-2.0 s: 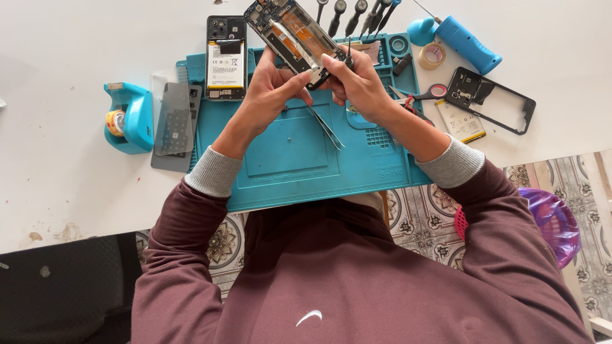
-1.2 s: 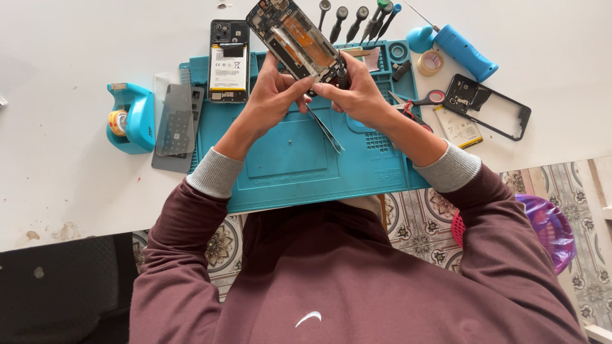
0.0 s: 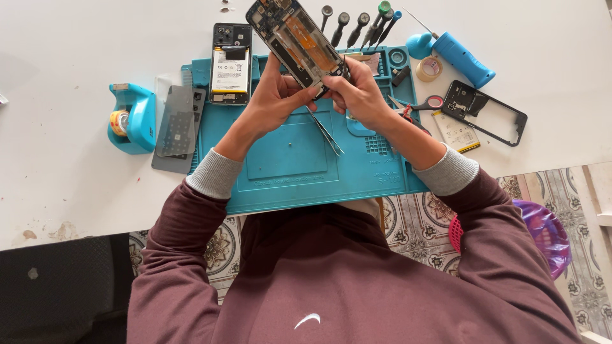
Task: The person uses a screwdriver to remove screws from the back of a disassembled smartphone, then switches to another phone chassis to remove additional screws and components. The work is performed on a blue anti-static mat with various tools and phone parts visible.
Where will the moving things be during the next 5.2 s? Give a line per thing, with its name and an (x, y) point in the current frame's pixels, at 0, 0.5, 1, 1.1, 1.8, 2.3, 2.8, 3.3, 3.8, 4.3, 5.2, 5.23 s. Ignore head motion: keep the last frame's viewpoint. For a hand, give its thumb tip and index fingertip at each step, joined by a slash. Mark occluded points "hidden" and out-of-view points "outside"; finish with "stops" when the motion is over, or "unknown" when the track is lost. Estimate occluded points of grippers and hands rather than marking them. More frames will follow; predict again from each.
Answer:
opened phone chassis with orange flex cables: (297, 44) (296, 44) (298, 46) (299, 47) (294, 54) (288, 53) (251, 73) (230, 171) (262, 169) (265, 79) (236, 74) (236, 74)
precision screwdriver: (346, 67) (346, 68) (348, 68) (347, 68) (337, 87) (332, 89) (341, 81) (295, 159) (307, 116) stops
left hand: (316, 88)/(296, 38) (316, 88)/(293, 36) (307, 86)/(294, 39) (311, 89)/(294, 38) (296, 59)/(296, 51) (288, 61)/(288, 44) (242, 76)/(244, 49) (219, 174)/(219, 129) (248, 167)/(260, 135) (253, 69)/(266, 51) (194, 60)/(244, 48) (194, 60)/(246, 48)
right hand: (323, 74)/(320, 74) (324, 76)/(318, 73) (326, 75)/(319, 70) (325, 76)/(319, 72) (312, 91)/(309, 84) (312, 88)/(324, 59) (321, 85)/(322, 80) (301, 159)/(290, 148) (310, 122)/(314, 111) (300, 122)/(298, 105) (302, 126)/(305, 111) (303, 127)/(304, 111)

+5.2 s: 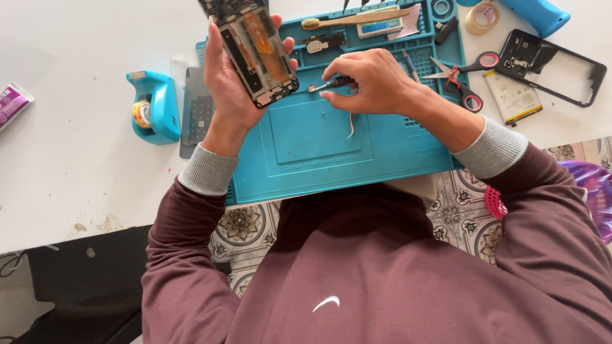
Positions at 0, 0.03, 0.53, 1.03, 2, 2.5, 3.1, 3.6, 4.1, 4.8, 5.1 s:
opened phone chassis with orange flex cables: (252, 46) (253, 46) (249, 45) (255, 47) (248, 46) (259, 48) (254, 42) (251, 42) (254, 44) (244, 45) (238, 45)
precision screwdriver: (333, 84) (330, 87) (318, 94) stops
blue pry tool: (411, 68) (411, 68) (411, 68) (411, 68) (416, 88) hidden hidden (310, 84) (293, 102) (282, 116) (282, 115)
left hand: (207, 35)/(259, 14) (207, 35)/(261, 14) (204, 43)/(262, 19) (205, 44)/(264, 20) (189, 52)/(258, 21) (202, 48)/(270, 21) (197, 46)/(263, 13) (197, 48)/(262, 16) (200, 48)/(265, 17) (198, 42)/(259, 23) (189, 45)/(251, 20)
right hand: (327, 97)/(329, 80) (328, 98)/(329, 80) (350, 74)/(366, 71) (346, 80)/(340, 65) (397, 55)/(401, 47) unknown

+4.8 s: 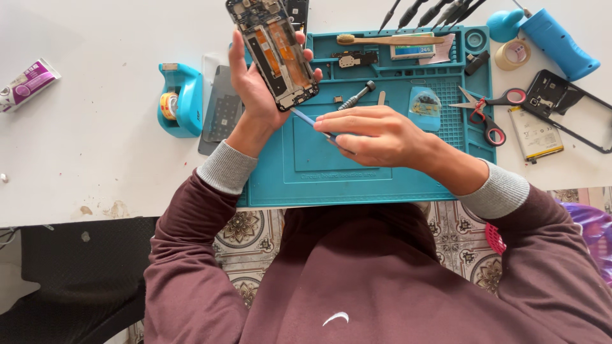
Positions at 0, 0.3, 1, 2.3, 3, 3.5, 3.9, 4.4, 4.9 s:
opened phone chassis with orange flex cables: (274, 50) (267, 49) (262, 46) (266, 48) (270, 50) (288, 58) (292, 66) stops
blue pry tool: (316, 125) (313, 125) (343, 83) (345, 92) (348, 92) (352, 113) (355, 132) (359, 135) (353, 137)
small metal cover plate: (292, 99) (288, 96) (329, 101) (322, 100) (323, 104) (307, 110) (307, 118) stops
left hand: (229, 42)/(290, 31) (220, 43)/(283, 27) (215, 41)/(279, 24) (222, 43)/(283, 27) (226, 45)/(289, 29) (254, 51)/(308, 39) (273, 58)/(312, 47) (289, 56)/(315, 55) (292, 58)/(316, 55)
right hand: (334, 140)/(344, 140) (333, 142)/(341, 143) (340, 98)/(346, 84) (335, 103)/(336, 96) (336, 106)/(336, 98) (326, 109)/(321, 101) (324, 126)/(311, 115) (323, 123)/(318, 115) (318, 126)/(315, 118)

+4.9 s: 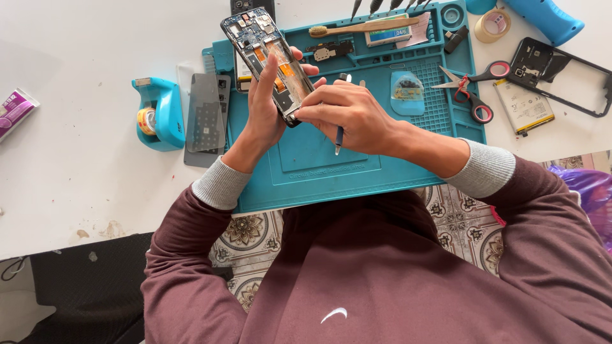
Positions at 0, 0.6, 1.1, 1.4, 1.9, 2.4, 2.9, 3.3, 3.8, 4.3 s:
blue pry tool: (340, 130) (335, 135) (325, 146) (334, 137) (334, 137) (334, 135) (340, 129) (338, 134) stops
small metal cover plate: (294, 116) (291, 117) (290, 114) (291, 112) (291, 111) (292, 113) (292, 117) (293, 117) (294, 116) (296, 102)
left hand: (269, 57)/(294, 51) (268, 57)/(295, 52) (263, 53)/(292, 56) (265, 54)/(297, 55) (262, 53)/(294, 53) (267, 52)/(295, 54) (270, 55)/(301, 55) (274, 56)/(302, 56) (270, 54)/(301, 59) (257, 50)/(287, 44)

